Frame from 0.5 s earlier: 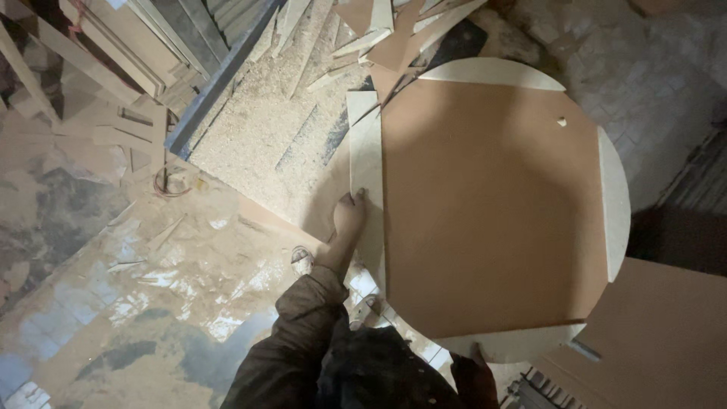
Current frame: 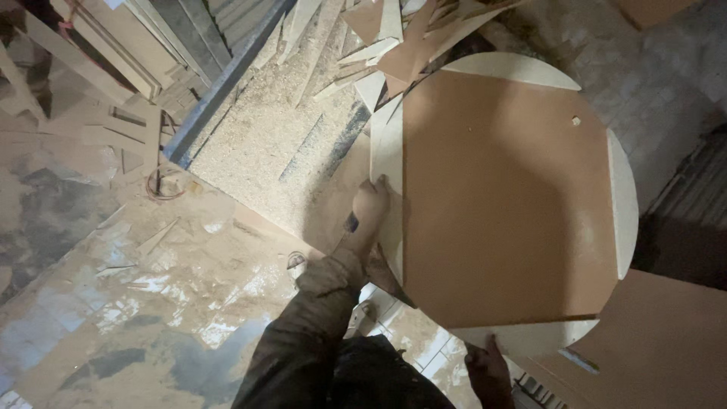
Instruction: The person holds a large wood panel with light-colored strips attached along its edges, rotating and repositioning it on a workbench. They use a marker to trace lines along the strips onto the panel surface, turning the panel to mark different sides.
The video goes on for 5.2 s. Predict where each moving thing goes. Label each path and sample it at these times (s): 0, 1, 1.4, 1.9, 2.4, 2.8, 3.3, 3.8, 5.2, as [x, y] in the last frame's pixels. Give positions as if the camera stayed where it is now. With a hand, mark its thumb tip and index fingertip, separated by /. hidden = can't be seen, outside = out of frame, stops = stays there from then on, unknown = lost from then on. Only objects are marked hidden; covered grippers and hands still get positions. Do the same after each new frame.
round wood panel with light edge strips: [502, 203] [507, 217] [498, 219] [504, 208] [500, 216] [498, 218] [499, 220] [487, 217] outside
left hand: [382, 176]/[376, 189] [375, 185]/[368, 190] [369, 203]/[362, 195] [385, 168]/[382, 177] [378, 176]/[371, 188] [382, 157]/[375, 167] [378, 173]/[371, 186] [381, 171]/[382, 170] [391, 367]/[397, 358]
right hand: [468, 345]/[472, 340] [448, 360]/[450, 345] [421, 356]/[420, 344] [421, 335]/[425, 323] [425, 353]/[429, 331] [444, 361]/[444, 347] [430, 357]/[443, 337] [429, 330]/[440, 318] outside

